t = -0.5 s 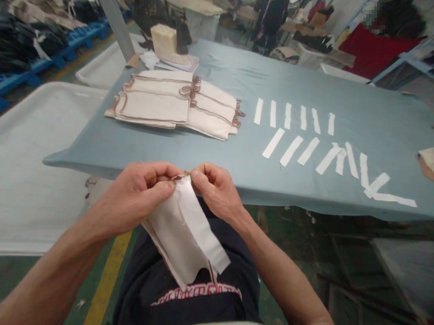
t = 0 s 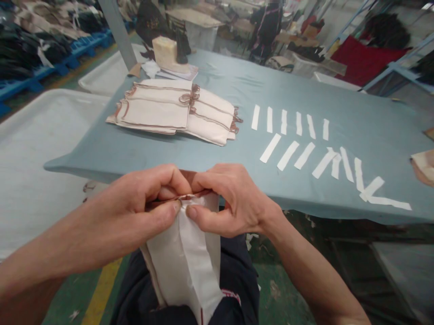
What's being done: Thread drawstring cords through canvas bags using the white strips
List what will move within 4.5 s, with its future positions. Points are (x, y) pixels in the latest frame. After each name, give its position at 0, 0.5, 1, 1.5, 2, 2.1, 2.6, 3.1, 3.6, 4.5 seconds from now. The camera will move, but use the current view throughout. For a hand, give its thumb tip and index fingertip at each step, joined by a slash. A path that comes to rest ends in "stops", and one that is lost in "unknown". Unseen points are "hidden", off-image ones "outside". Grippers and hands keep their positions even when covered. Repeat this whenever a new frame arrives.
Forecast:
cream canvas bag with brown trim: (184, 253) (190, 249) (190, 249) (196, 252) (191, 250) (190, 251) (192, 256) (194, 256) (192, 252) (179, 250)
left hand: (184, 205)/(185, 213) (171, 198)/(183, 204) (176, 207)/(196, 211) (184, 197)/(175, 219) (179, 204)/(164, 224) (178, 202)/(167, 221) (181, 211)/(174, 231) (186, 197)/(161, 222) (184, 203)/(160, 225) (161, 196)/(154, 220)
right hand: (185, 206)/(198, 206) (187, 202)/(199, 205) (188, 203)/(196, 205) (201, 214)/(206, 216) (188, 214)/(198, 216) (187, 213)/(196, 214) (182, 223)/(201, 223) (184, 213)/(202, 218) (172, 209)/(200, 218) (179, 206)/(180, 216)

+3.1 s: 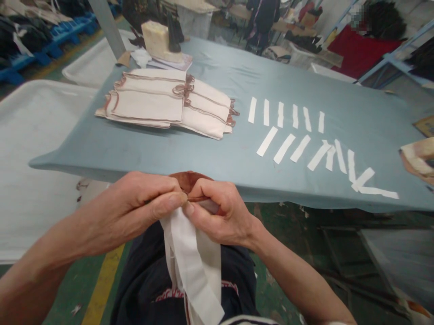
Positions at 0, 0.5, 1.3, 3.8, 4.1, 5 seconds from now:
cream canvas bag with brown trim: (192, 251) (189, 247) (177, 246) hidden hidden hidden
cream canvas bag with brown trim: (145, 97) (145, 97) (145, 97) hidden hidden (172, 165)
left hand: (182, 192)/(157, 218) (181, 199)/(156, 221) (156, 192)/(150, 216) unknown
right hand: (181, 208)/(199, 213) (167, 205)/(198, 213) (175, 202)/(177, 212) (197, 159)/(198, 169) (201, 150)/(200, 161) (209, 154)/(206, 160)

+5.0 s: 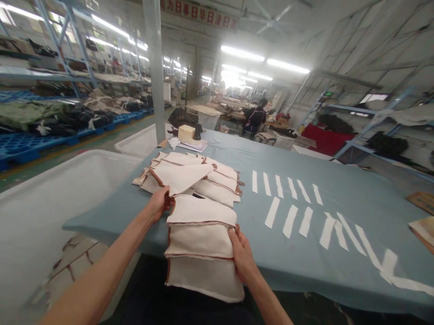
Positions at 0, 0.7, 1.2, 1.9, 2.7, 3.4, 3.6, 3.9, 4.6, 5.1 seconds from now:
cream canvas bag with brown trim: (201, 239) (223, 260) (224, 275) (233, 294) (227, 302) (221, 305) (220, 306) (221, 312) (218, 303) (219, 310)
left hand: (176, 183)/(177, 186) (173, 226)/(191, 242) unknown
right hand: (227, 226)/(221, 229) (263, 242)/(249, 237) (260, 275)/(255, 283) (248, 295)/(248, 280) (240, 301)/(238, 305) (208, 310)/(219, 309) (207, 309)/(217, 306) (207, 303)/(217, 302) (218, 285)/(214, 290) (215, 291)/(213, 300)

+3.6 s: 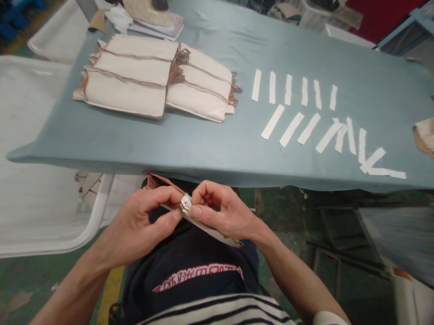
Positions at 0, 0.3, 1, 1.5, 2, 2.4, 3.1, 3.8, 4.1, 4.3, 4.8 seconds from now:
cream canvas bag with brown trim: (191, 212) (192, 217) (192, 209) (194, 213) (199, 221) (198, 214) (197, 214) (199, 217) (198, 212) stops
left hand: (182, 209)/(185, 220) (187, 207)/(187, 217) (181, 201)/(191, 211) (181, 203)/(187, 217) (185, 204)/(186, 218) (183, 200)/(185, 213) (183, 197)/(185, 212) (184, 197)/(183, 215) (185, 198)/(187, 213) (187, 198)/(188, 211) (187, 198)/(194, 206)
right hand: (173, 218)/(195, 209) (172, 213)/(195, 207) (193, 195)/(189, 198) (192, 199)/(191, 206) (192, 205)/(194, 208) (195, 199)/(194, 205) (190, 201)/(196, 203) (191, 200)/(193, 202) (196, 190)/(191, 197) (197, 191)/(192, 197) (199, 199)/(198, 199)

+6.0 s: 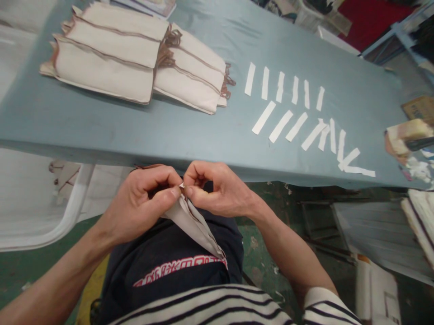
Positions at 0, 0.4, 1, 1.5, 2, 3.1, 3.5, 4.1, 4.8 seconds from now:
cream canvas bag with brown trim: (190, 219) (190, 198) (194, 201) (199, 212) (200, 207) (183, 188) (179, 186) (179, 189) (180, 178)
left hand: (178, 188)/(176, 204) (182, 183)/(187, 193) (186, 185)/(192, 194) (189, 185)/(189, 195) (189, 186)/(184, 199) (180, 181)/(173, 184) (166, 192)/(170, 192) (174, 184)/(176, 197) (169, 187)/(175, 200)
right hand: (187, 193)/(190, 193) (192, 186)/(193, 188) (199, 184)/(199, 192) (194, 187)/(198, 188) (179, 199)/(195, 180) (185, 186)/(189, 186) (192, 185)/(190, 192) (195, 187)/(194, 190) (172, 193)/(185, 204)

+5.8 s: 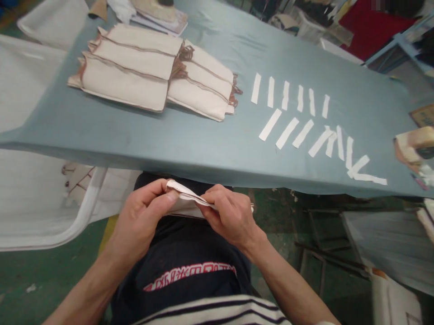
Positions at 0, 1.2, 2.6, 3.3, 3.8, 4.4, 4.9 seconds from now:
cream canvas bag with brown trim: (186, 199) (189, 198) (198, 217) (199, 213) (190, 197) (187, 200) (188, 213)
right hand: (202, 200)/(200, 207) (203, 203)/(200, 208) (173, 209)/(201, 210) (188, 193)/(199, 206) (196, 198)/(201, 200) (195, 199)/(198, 202) (192, 199)/(203, 203)

